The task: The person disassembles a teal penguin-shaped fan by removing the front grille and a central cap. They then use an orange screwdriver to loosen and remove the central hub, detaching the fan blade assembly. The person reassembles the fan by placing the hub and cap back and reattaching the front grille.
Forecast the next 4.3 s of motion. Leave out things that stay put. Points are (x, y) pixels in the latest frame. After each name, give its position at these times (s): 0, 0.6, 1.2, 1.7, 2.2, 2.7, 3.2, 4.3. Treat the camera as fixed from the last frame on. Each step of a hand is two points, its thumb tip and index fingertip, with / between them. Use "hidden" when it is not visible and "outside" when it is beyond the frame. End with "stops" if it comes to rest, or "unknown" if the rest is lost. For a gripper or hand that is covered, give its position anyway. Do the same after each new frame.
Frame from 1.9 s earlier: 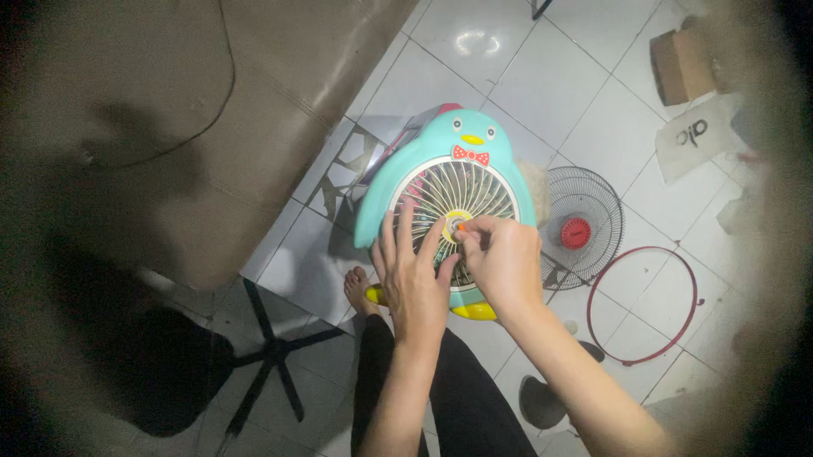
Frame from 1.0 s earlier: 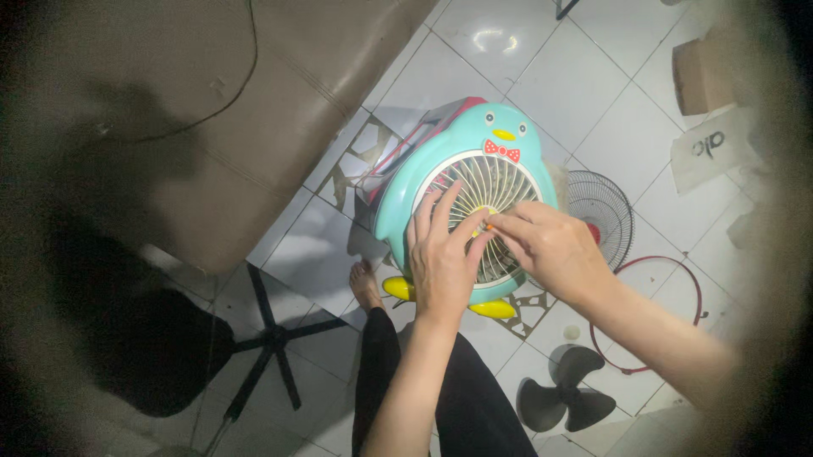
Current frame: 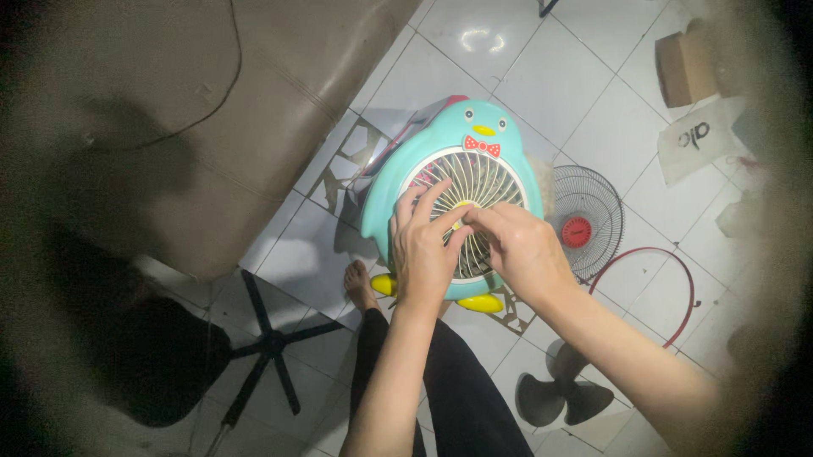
right hand: (494, 240)/(471, 216) (493, 240)/(469, 218) (493, 237)/(467, 225) (474, 225)/(486, 211) (492, 243)/(467, 216) (473, 222)/(483, 223) (482, 223)/(485, 217) (474, 219)/(480, 213)

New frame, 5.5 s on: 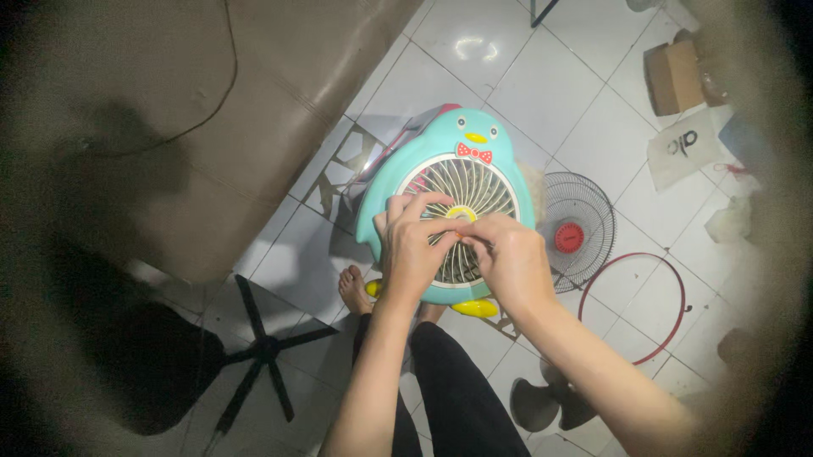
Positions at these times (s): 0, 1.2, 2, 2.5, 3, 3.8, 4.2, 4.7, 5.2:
small orange screwdriver: hidden (457, 227) hidden hidden (488, 243) (487, 240) (498, 245) (514, 253) hidden
small off-white hub cap: hidden hidden hidden (461, 224) (454, 226) (439, 223) (441, 236) (442, 248) (439, 250)
left hand: (460, 236)/(465, 225) (460, 231)/(455, 216) (467, 241)/(464, 211) (467, 236)/(462, 216) (458, 239)/(449, 214) (442, 239)/(434, 210) (429, 242)/(442, 216) (425, 255)/(438, 224) (425, 257)/(437, 229)
right hand: (469, 244)/(464, 229) (470, 237)/(461, 219) (474, 238)/(466, 224) (517, 228)/(518, 221) (491, 218)/(464, 230) (455, 227)/(446, 223) (491, 227)/(456, 218) (464, 263)/(463, 248) (463, 260)/(469, 248)

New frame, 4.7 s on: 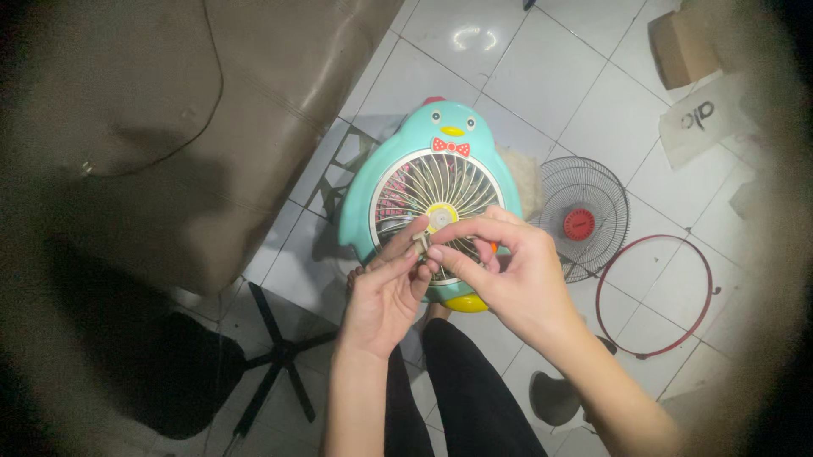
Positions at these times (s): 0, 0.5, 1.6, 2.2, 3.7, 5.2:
small orange screwdriver: (493, 246) hidden (519, 227) (540, 215) hidden hidden
small off-white hub cap: (423, 245) (423, 247) (443, 245) (444, 247) (459, 253) outside
left hand: (409, 253)/(422, 220) (409, 255)/(420, 225) (428, 251)/(443, 219) (428, 251)/(441, 226) (450, 264)/(459, 235) outside
right hand: (441, 259)/(441, 244) (442, 256)/(447, 243) (488, 228)/(486, 231) (517, 215)/(510, 216) (508, 213)/(490, 221) outside

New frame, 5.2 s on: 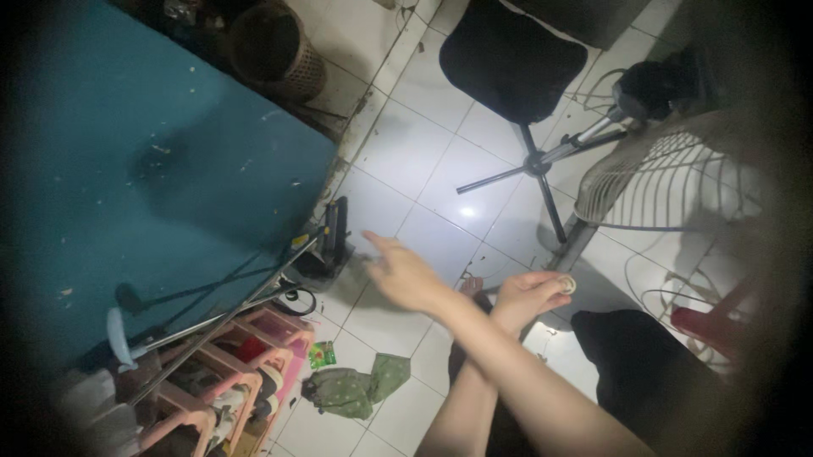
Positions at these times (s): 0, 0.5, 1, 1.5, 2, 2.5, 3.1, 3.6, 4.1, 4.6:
small orange screwdriver: hidden (765, 377) (770, 401) outside outside outside outside outside outside hidden
small off-white hub cap: (567, 284) (719, 327) outside outside outside outside outside (780, 204) (659, 235) (619, 237)
left hand: (562, 280)/(565, 277) (689, 325)/(697, 314) outside outside outside outside outside (786, 197)/(772, 194) (656, 237)/(653, 233) (613, 240)/(612, 236)
right hand: (364, 265)/(362, 231) (779, 355)/(765, 335) outside outside outside outside outside outside (647, 267)/(652, 263) (630, 241)/(635, 236)

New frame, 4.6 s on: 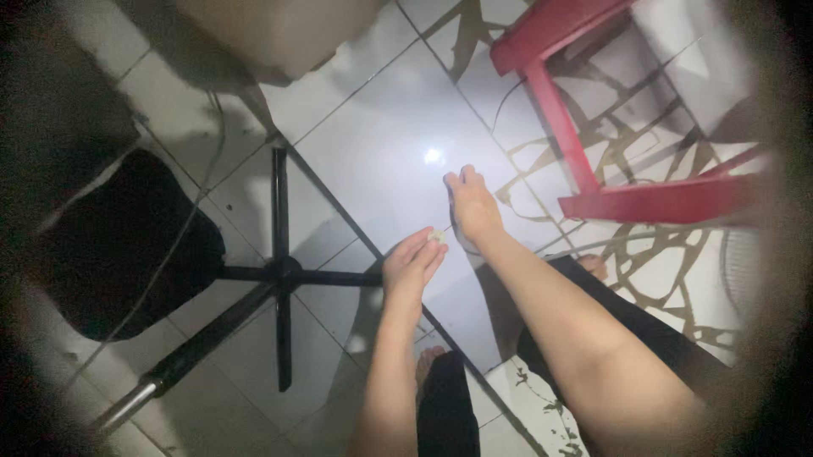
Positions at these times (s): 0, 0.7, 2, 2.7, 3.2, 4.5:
small off-white hub cap: (436, 237) (651, 334) (685, 281) stops
left hand: (435, 250)/(433, 236) (622, 333)/(619, 316) (639, 275)/(635, 261) unknown
right hand: (456, 203)/(452, 193) (566, 356)/(556, 352) (662, 301)/(660, 302) unknown

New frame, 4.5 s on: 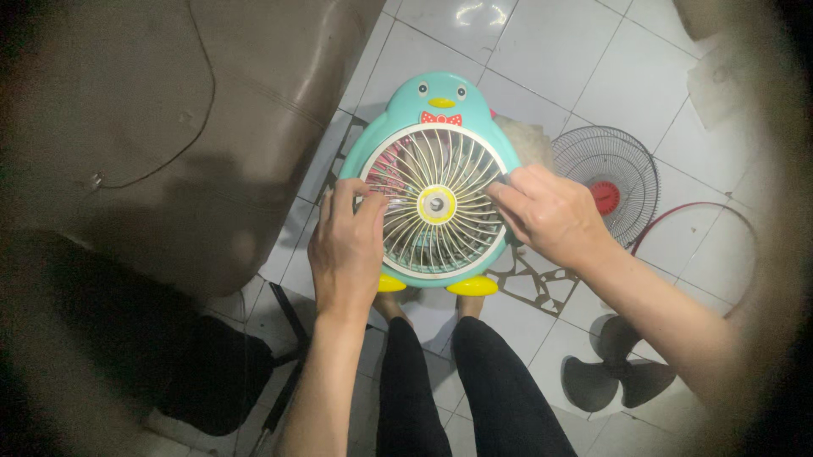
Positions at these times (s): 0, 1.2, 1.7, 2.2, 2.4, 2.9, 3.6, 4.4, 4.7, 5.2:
small orange screwdriver: hidden hidden hidden hidden hidden (570, 333) (535, 244) (480, 215) (457, 203) (456, 204)
white round fan grille with yellow center: (436, 203) (637, 356) (549, 330) (541, 292) (538, 292) (535, 303) stops
left hand: (385, 211)/(382, 200) (587, 350)/(600, 336) (530, 316)/(533, 313) (522, 285)/(527, 282) (521, 282)/(527, 277) (523, 364)/(519, 346) (424, 244)/(409, 233) (424, 203)/(416, 198) (430, 216)/(418, 204) (433, 212)/(426, 208)
right hand: (498, 209)/(495, 191) (707, 381)/(703, 364) (575, 347)/(579, 342) (559, 310)/(570, 309) (556, 308)/(567, 309) (572, 335)/(560, 320) (538, 253)/(529, 237) (480, 205)/(469, 195) (449, 210)/(449, 192) (447, 207)/(446, 194)

